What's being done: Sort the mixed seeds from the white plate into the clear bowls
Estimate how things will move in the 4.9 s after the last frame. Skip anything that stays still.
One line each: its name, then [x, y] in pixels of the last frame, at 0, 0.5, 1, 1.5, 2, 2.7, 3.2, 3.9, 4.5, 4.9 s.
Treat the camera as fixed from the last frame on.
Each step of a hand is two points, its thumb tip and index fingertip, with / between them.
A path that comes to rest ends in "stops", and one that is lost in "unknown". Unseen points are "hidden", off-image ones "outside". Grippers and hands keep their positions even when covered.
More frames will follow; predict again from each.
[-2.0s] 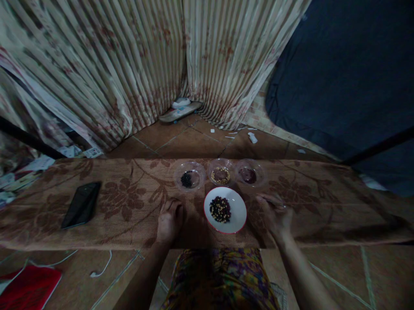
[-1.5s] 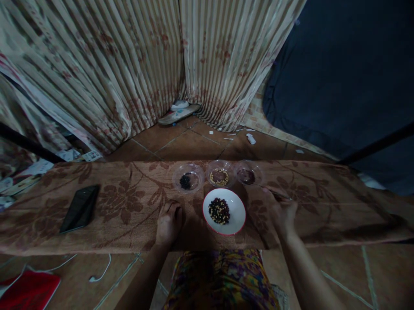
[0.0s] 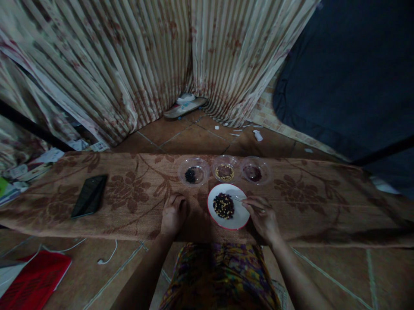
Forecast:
metal tweezers: [248, 202] [249, 203] [248, 202] [282, 185] [265, 208] [247, 211] [242, 209] [245, 210] [241, 209] [241, 210]
right hand: [244, 204]/[241, 204] [245, 204]/[241, 204] [246, 204]/[242, 204] [277, 181]/[276, 181] [258, 205]/[256, 203] [241, 210]/[239, 209] [237, 209]/[235, 208] [239, 207]/[237, 207] [237, 208]/[235, 208] [236, 209]/[234, 209]

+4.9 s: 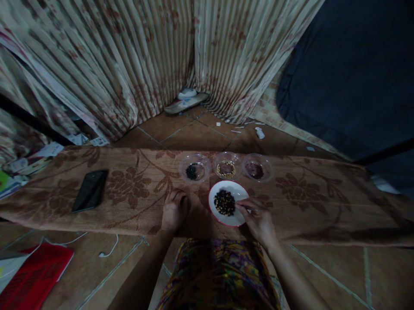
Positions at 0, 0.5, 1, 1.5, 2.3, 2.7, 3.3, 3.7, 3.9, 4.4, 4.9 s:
metal tweezers: [242, 207] [244, 206] [244, 207] [243, 207] [260, 182] [257, 196] [250, 205] [250, 205] [249, 205] [261, 203] [283, 184]
right hand: [238, 206]/[235, 206] [239, 205]/[237, 205] [238, 205]/[237, 205] [238, 206]/[236, 206] [250, 179]/[248, 179] [248, 194]/[248, 192] [245, 203]/[244, 202] [246, 204]/[243, 203] [245, 204]/[243, 204] [253, 198]/[250, 198] [276, 181]/[275, 181]

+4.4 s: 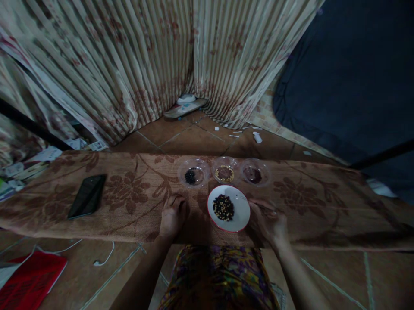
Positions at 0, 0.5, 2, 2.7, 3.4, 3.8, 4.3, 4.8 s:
metal tweezers: [259, 208] [281, 188] [249, 210] [282, 186] [257, 213] [251, 213] stops
right hand: [252, 203]/[249, 203] [274, 185]/[272, 186] [244, 209]/[242, 210] [276, 184]/[273, 184] [251, 212]/[250, 210] [245, 213]/[244, 212] stops

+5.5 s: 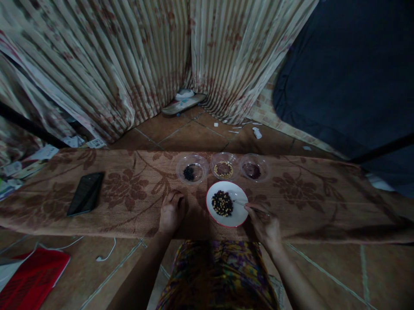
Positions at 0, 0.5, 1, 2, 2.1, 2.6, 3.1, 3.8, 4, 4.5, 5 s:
metal tweezers: [251, 208] [284, 182] [256, 208] [249, 209] [249, 209] [283, 189] [254, 203] [241, 200] [240, 202] stops
right hand: [248, 207]/[245, 208] [278, 179]/[276, 180] [249, 207]/[247, 206] [245, 209]/[242, 208] [246, 209]/[243, 208] [273, 184]/[268, 185] [248, 201]/[245, 200] [238, 200]/[235, 200] stops

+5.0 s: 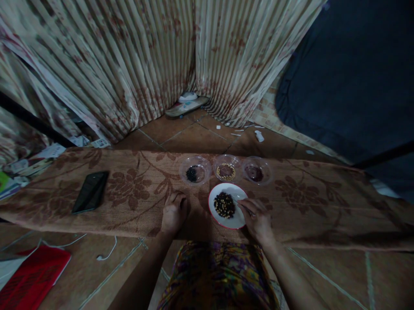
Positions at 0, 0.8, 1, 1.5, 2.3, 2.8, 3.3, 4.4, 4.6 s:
metal tweezers: [242, 207] [282, 188] [254, 203] [242, 205] stops
right hand: [240, 205]/[236, 204] [273, 182]/[269, 181] [248, 201]/[246, 199] [238, 204]/[236, 205] stops

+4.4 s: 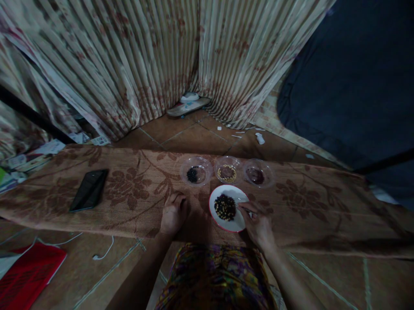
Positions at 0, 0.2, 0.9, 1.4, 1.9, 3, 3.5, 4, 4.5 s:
metal tweezers: [242, 209] [243, 209] [256, 199] [242, 208] [239, 208] [236, 206] [237, 206] [239, 206] [218, 183]
right hand: [240, 207]/[236, 207] [240, 207]/[237, 208] [248, 196]/[245, 195] [237, 206]/[235, 205] [236, 206]/[233, 206] [233, 205]/[229, 204] [232, 205]/[229, 204] [237, 204]/[233, 204] [215, 180]/[211, 180]

